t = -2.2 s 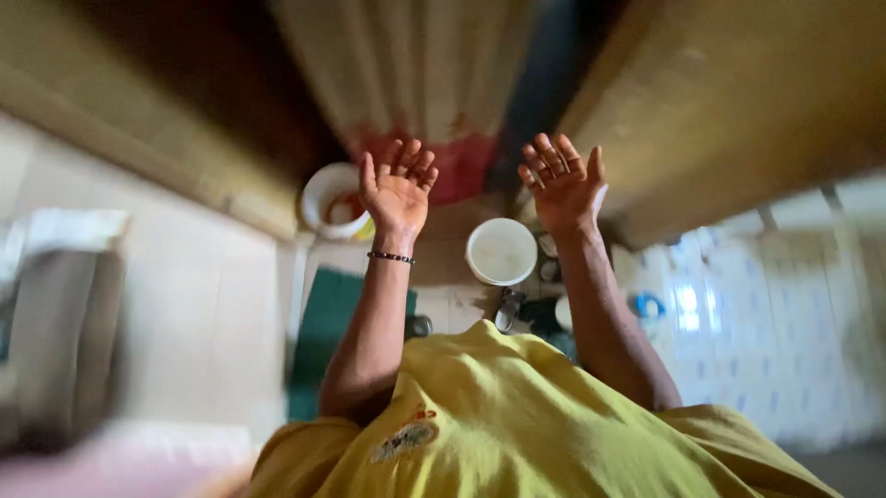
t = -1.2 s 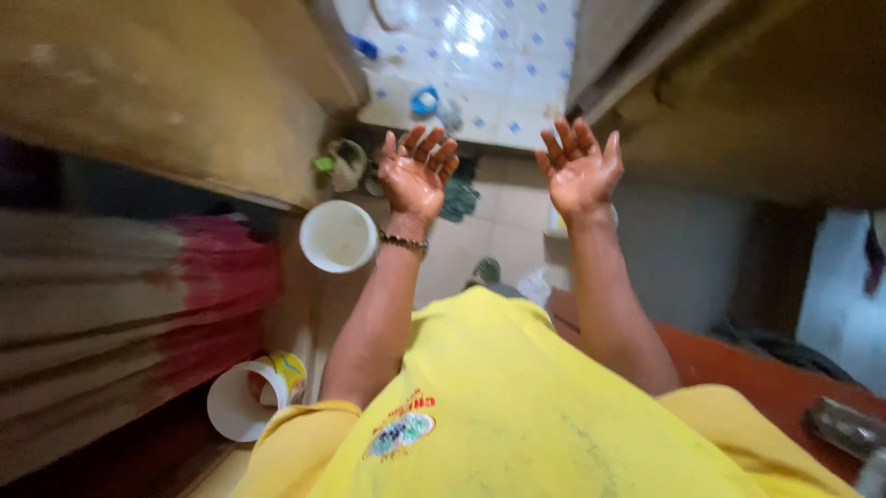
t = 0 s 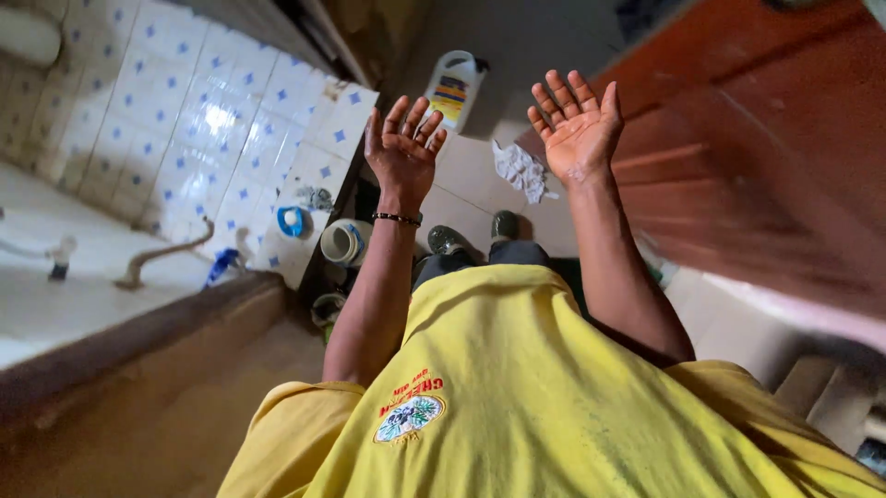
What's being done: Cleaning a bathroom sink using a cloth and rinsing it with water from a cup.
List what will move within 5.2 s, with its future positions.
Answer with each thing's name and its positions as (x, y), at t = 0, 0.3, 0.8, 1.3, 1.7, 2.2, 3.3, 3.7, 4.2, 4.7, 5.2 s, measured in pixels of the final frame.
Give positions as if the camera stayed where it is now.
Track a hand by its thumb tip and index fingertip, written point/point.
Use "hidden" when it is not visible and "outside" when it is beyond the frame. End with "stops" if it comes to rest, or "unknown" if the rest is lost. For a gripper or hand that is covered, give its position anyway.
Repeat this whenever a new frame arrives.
white cloth: (519, 170) (519, 170) (519, 170) (519, 158) (520, 161) (498, 145) (483, 177) (334, 149) (56, 115) outside outside
left hand: (372, 112)/(405, 101) (431, 115)/(464, 108) (471, 163)/(490, 165) (483, 157)/(489, 158) (480, 158)/(481, 158) (482, 160)/(489, 165) (450, 160)/(477, 148) (277, 133)/(304, 114) (23, 151)/(19, 143) outside outside
right hand: (616, 83)/(571, 74) (661, 135)/(619, 117) (581, 165)/(556, 161) (514, 177)/(516, 170) (514, 179)/(517, 171) (526, 143)/(510, 143) (520, 112)/(481, 123) (342, 107)/(332, 122) (20, 63)/(10, 70) outside outside

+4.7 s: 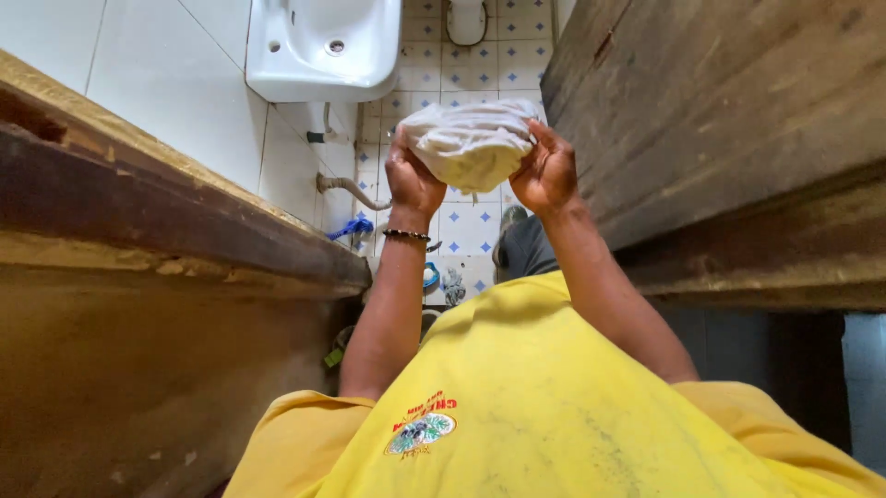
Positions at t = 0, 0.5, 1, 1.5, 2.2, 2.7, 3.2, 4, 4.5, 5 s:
white cloth: (468, 144) outside outside outside outside outside outside outside outside outside
left hand: (396, 127)/(426, 109) outside outside outside outside outside outside outside outside outside
right hand: (535, 120)/(514, 110) outside outside outside outside outside outside outside outside outside

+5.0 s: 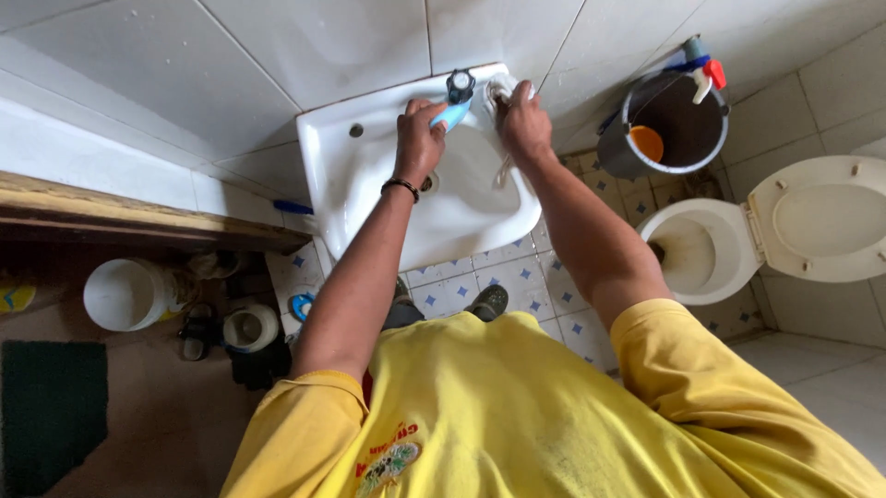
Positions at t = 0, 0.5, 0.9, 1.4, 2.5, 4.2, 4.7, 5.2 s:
white cloth: (504, 100) (514, 151) (431, 134) (444, 118) (455, 103) (465, 108) (459, 109) (458, 150)
left hand: (443, 124)/(445, 105) (413, 128)/(426, 119) (406, 115)/(415, 112) (418, 134)/(420, 130) (458, 80)/(453, 75) (469, 95)/(461, 74) (440, 143)/(431, 138) (433, 137)/(434, 134)
right hand: (494, 101)/(527, 81) (528, 149)/(528, 133) (437, 104)/(470, 110) (423, 129)/(451, 110) (466, 107)/(460, 107) (492, 112)/(484, 111) (458, 113)/(473, 114) (476, 133)/(462, 133)

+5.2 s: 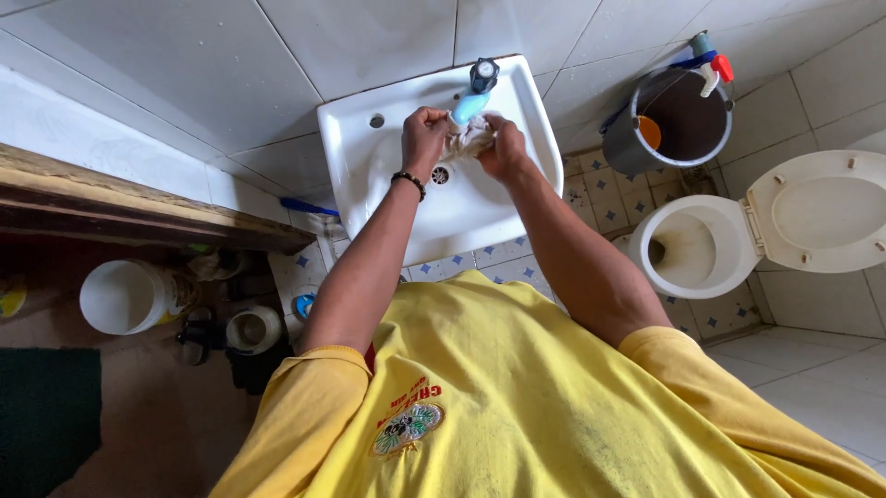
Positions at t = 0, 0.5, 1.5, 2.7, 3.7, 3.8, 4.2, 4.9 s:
white cloth: (469, 137) (482, 171) (464, 152) (489, 90) (451, 194) (439, 198) (324, 126) (376, 126)
left hand: (446, 122)/(447, 120) (466, 161)/(460, 162) (442, 134)/(444, 129) (461, 103)/(453, 111) (444, 163)/(453, 165) (431, 165)/(442, 170) (304, 89)/(333, 79) (353, 82)/(371, 83)
right hand: (486, 120)/(472, 121) (495, 151)/(482, 152) (480, 134)/(459, 130) (505, 55)/(495, 63) (487, 82)/(486, 68) (485, 87)/(481, 66) (486, 80)/(476, 65) (485, 61)/(497, 60)

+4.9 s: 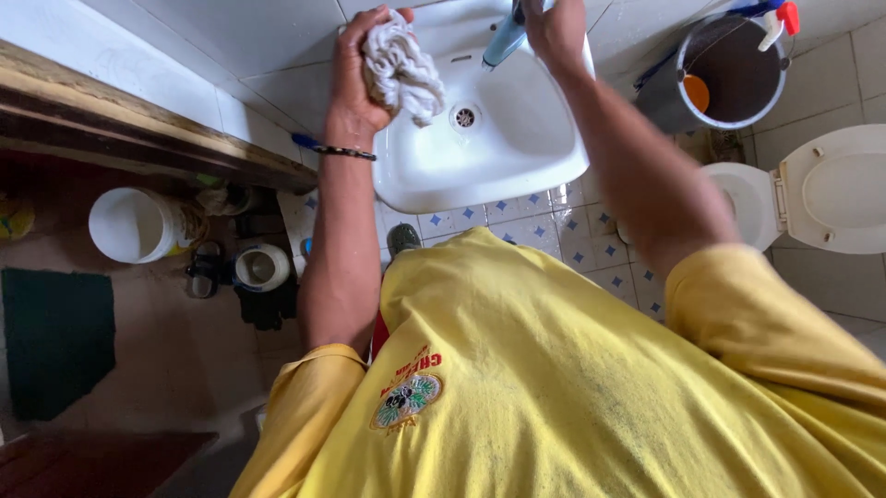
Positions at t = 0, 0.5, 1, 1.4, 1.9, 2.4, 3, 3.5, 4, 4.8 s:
white cloth: (401, 69) (502, 98) (514, 3) (541, 6) (529, 43) (526, 29) (517, 46) (508, 63) (518, 65) (459, 17)
left hand: (380, 15)/(399, 17) (510, 92)/(496, 58) (501, 67)/(491, 47) (491, 68)/(489, 64) (484, 60)/(482, 61) (479, 68)/(484, 57) (485, 69)/(483, 58) (497, 66)/(486, 58) (495, 64)/(488, 54) (361, 68)/(358, 51)
right hand: outside (529, 77)/(506, 76) (510, 16)/outside outside (504, 39)/(527, 40) (521, 23)/(535, 11) (495, 69)/(512, 58) (518, 73)/(487, 65) (535, 61)/(514, 65) (431, 46)/(461, 4)

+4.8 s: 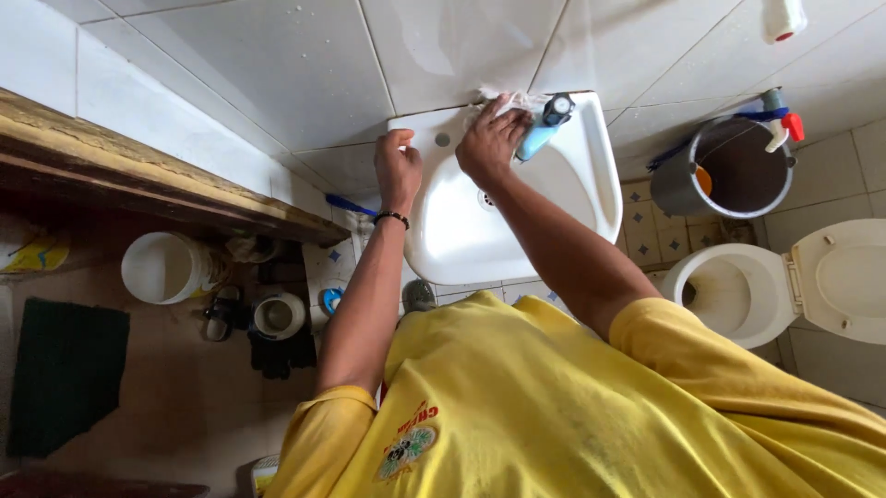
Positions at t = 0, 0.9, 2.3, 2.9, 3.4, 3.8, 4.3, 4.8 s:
white cloth: (501, 108) (465, 127) (418, 167) (403, 132) (398, 123) (490, 106) (416, 175) (492, 166)
left hand: (412, 146)/(411, 132) (394, 155)/(388, 142) (388, 151)/(391, 146) (383, 162)/(385, 149) (384, 163)/(390, 149) (392, 162)/(389, 148) (391, 164)/(388, 147) (391, 163)/(384, 142)
right hand: (474, 130)/(504, 98) (466, 156)/(458, 115) (401, 214)/(411, 174) (390, 153)/(406, 115) (405, 140)/(383, 117) (497, 121)/(480, 102) (423, 203)/(419, 176) (498, 155)/(519, 151)

